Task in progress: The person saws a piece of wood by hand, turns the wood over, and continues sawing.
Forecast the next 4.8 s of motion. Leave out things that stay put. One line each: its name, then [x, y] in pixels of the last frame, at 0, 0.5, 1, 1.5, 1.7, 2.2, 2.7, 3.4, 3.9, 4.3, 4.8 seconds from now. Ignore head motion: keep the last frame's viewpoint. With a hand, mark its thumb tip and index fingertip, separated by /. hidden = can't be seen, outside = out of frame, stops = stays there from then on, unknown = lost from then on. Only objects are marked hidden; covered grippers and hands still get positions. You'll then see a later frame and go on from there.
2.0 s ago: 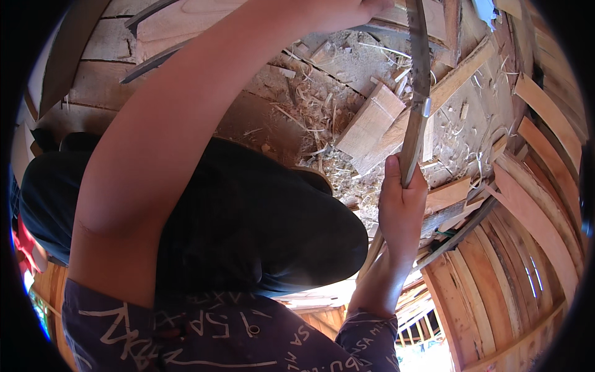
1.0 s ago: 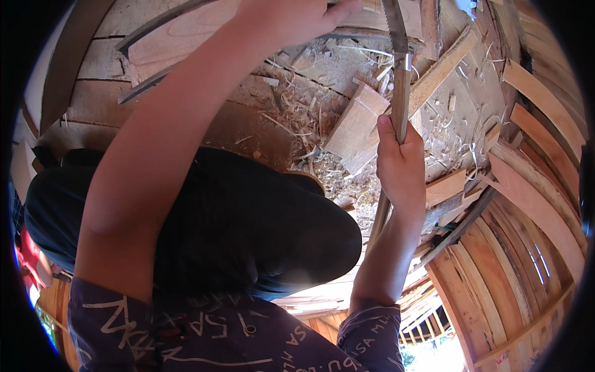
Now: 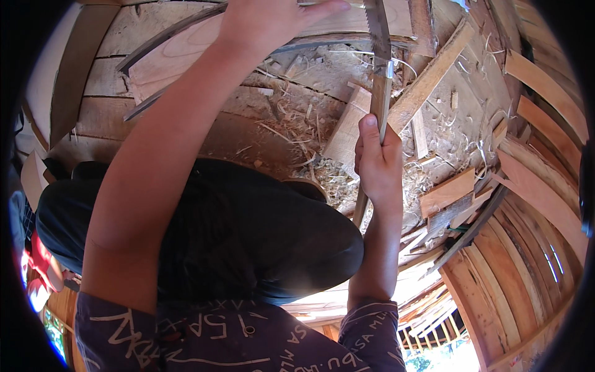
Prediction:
hand saw with long wooden handle: [382, 77] [384, 78] [385, 74] [394, 107] [398, 107] [393, 92] [390, 58] [387, 65] [385, 75] [379, 67] [371, 62]
piece of wood: [353, 4] [338, 7] [341, 5] [343, 16] [344, 12] [343, 12] [346, 15] [348, 15] [344, 24] [343, 23] [342, 18]
left hand: [344, 5]/outside [342, 14]/outside [349, 14]/outside [347, 17]/outside [349, 22]/outside [342, 15]/outside [344, 23]/outside [348, 26]/outside [347, 36]/outside [340, 26]/outside [340, 27]/outside
right hand: [367, 113]/[364, 143] [368, 113]/[361, 140] [368, 111]/[360, 135] [378, 141]/[371, 162] [380, 137]/[374, 159] [376, 126]/[369, 151] [373, 96]/[364, 120] [369, 102]/[362, 129] [363, 108]/[359, 121] [360, 102]/[358, 116] [355, 104]/[350, 120]

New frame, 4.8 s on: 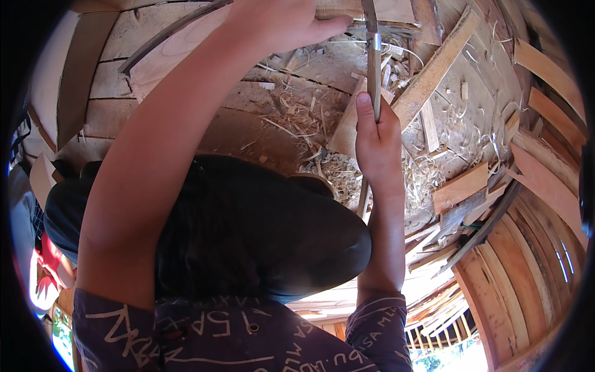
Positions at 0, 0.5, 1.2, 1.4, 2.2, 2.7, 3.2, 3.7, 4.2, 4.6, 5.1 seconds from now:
hand saw with long wooden handle: [374, 51] [378, 55] [382, 62] [388, 63] [388, 49] [393, 77] [384, 33] [385, 40] [398, 95] [392, 84] [383, 13]
piece of wood: [340, 7] [342, 5] [341, 3] [344, 2] [347, 6] outside [346, 2] [347, 4] [358, 1] [349, 4] [352, 5]
left hand: [339, 17]/outside [343, 16]/outside [345, 13]/outside [343, 9]/outside [350, 15]/outside [348, 11]/outside [348, 12]/outside [349, 16]/outside [344, 3]/outside [343, 10]/outside [349, 10]/outside
right hand: [359, 95]/[355, 112] [364, 97]/[360, 113] [367, 105]/[366, 126] [374, 105]/[371, 125] [374, 94]/[372, 119] [376, 119]/[371, 136] [374, 73]/[370, 102] [371, 84]/[366, 96] [378, 139]/[373, 160] [374, 124]/[368, 146] [374, 62]/[367, 89]

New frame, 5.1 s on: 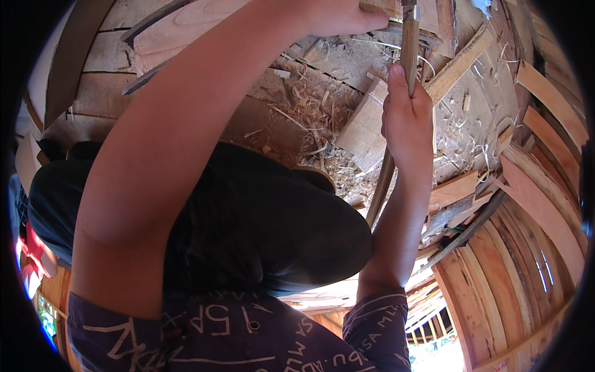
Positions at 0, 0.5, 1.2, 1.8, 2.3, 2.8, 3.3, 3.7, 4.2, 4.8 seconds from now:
hand saw with long wooden handle: [410, 20] [414, 75] [414, 27] [414, 77] [410, 108] [412, 112] [408, 10] [445, 81] [410, 115] [411, 116]
piece of wood: [380, 7] [381, 6] [382, 6] [391, 9] [387, 8] [386, 8] [377, 7] [393, 6] hidden hidden
left hand: [377, 11]/outside outside [379, 15]/outside [374, 0]/outside outside outside [373, 13]/outside [377, 4]/outside [380, 1]/outside outside
right hand: [394, 66]/[380, 90] [394, 118]/[385, 145] [397, 73]/[391, 98] [386, 124]/[376, 142] [384, 145]/[374, 164] [386, 150]/[376, 170] [391, 52]/[384, 82] [418, 114]/[412, 148] [386, 146]/[379, 173] [384, 150]/[376, 177]

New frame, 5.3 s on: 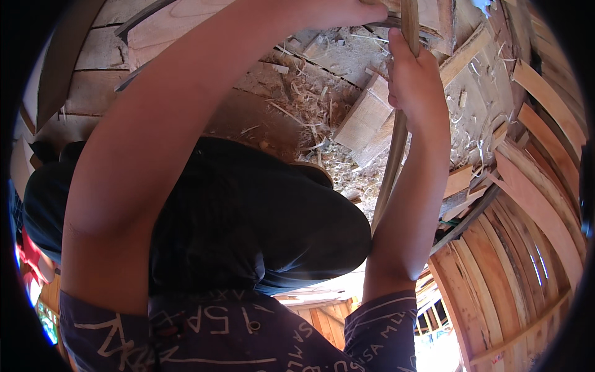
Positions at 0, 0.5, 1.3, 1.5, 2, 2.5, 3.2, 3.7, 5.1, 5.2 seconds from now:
hand saw with long wooden handle: [409, 6] [419, 7] [427, 98] [412, 107] [411, 96] [414, 22] [424, 98] [415, 117] stops
piece of wood: [390, 6] [386, 5] [406, 4] [398, 1] [396, 6] [394, 10] [404, 5] hidden hidden hidden
left hand: [377, 8]/outside [383, 19]/outside [388, 1]/outside outside outside [385, 10]/outside outside outside stops
right hand: [392, 31]/[394, 60] [407, 42]/[395, 71] [409, 132]/[389, 148] [395, 139]/[377, 157] [390, 129]/[379, 158] [389, 67]/[391, 93] [416, 132]/[392, 157] [407, 152]/[383, 183] [408, 160]/[385, 179] [408, 161]/[386, 181]

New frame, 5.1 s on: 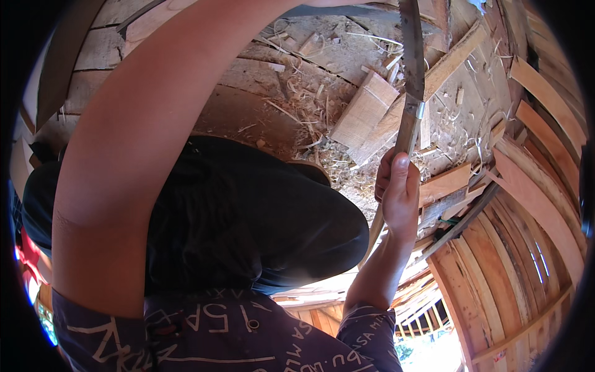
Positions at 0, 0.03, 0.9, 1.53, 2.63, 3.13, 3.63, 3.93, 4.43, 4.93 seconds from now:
hand saw with long wooden handle: [413, 115] [412, 117] [413, 109] [479, 4] [408, 129] [411, 82] [417, 110] [413, 112] [412, 104] [412, 93]
left hand: outside outside outside [372, 8]/outside outside outside outside outside outside outside
right hand: [406, 156]/[384, 177] [406, 157]/[384, 178] [385, 140]/[385, 171] [448, 44]/[454, 77] [406, 161]/[379, 189] [406, 119]/[385, 156] [414, 139]/[388, 172] [418, 151]/[394, 181] [411, 130]/[386, 163] [416, 127]/[396, 160]

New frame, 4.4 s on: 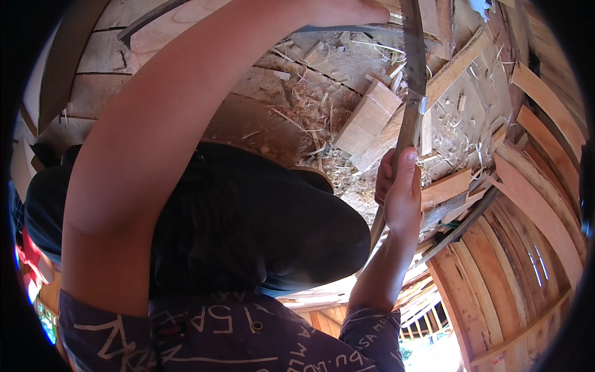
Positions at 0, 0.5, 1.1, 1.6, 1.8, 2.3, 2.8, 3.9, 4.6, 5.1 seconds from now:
hand saw with long wooden handle: [414, 111] [414, 100] [413, 65] [413, 44] [410, 51] [409, 49] [412, 45] [413, 111] [411, 39] [411, 48]
piece of wood: [392, 8] [387, 7] [388, 14] [384, 2] [379, 1] [387, 7] [389, 3] outside stops
right hand: [413, 137]/[388, 169] [418, 134]/[397, 166] [412, 100]/[393, 138] [411, 86]/[394, 125] [410, 91]/[391, 128] [411, 94]/[394, 130] [410, 92]/[393, 128] [410, 139]/[388, 175] [410, 78]/[392, 114] [411, 84]/[391, 119]

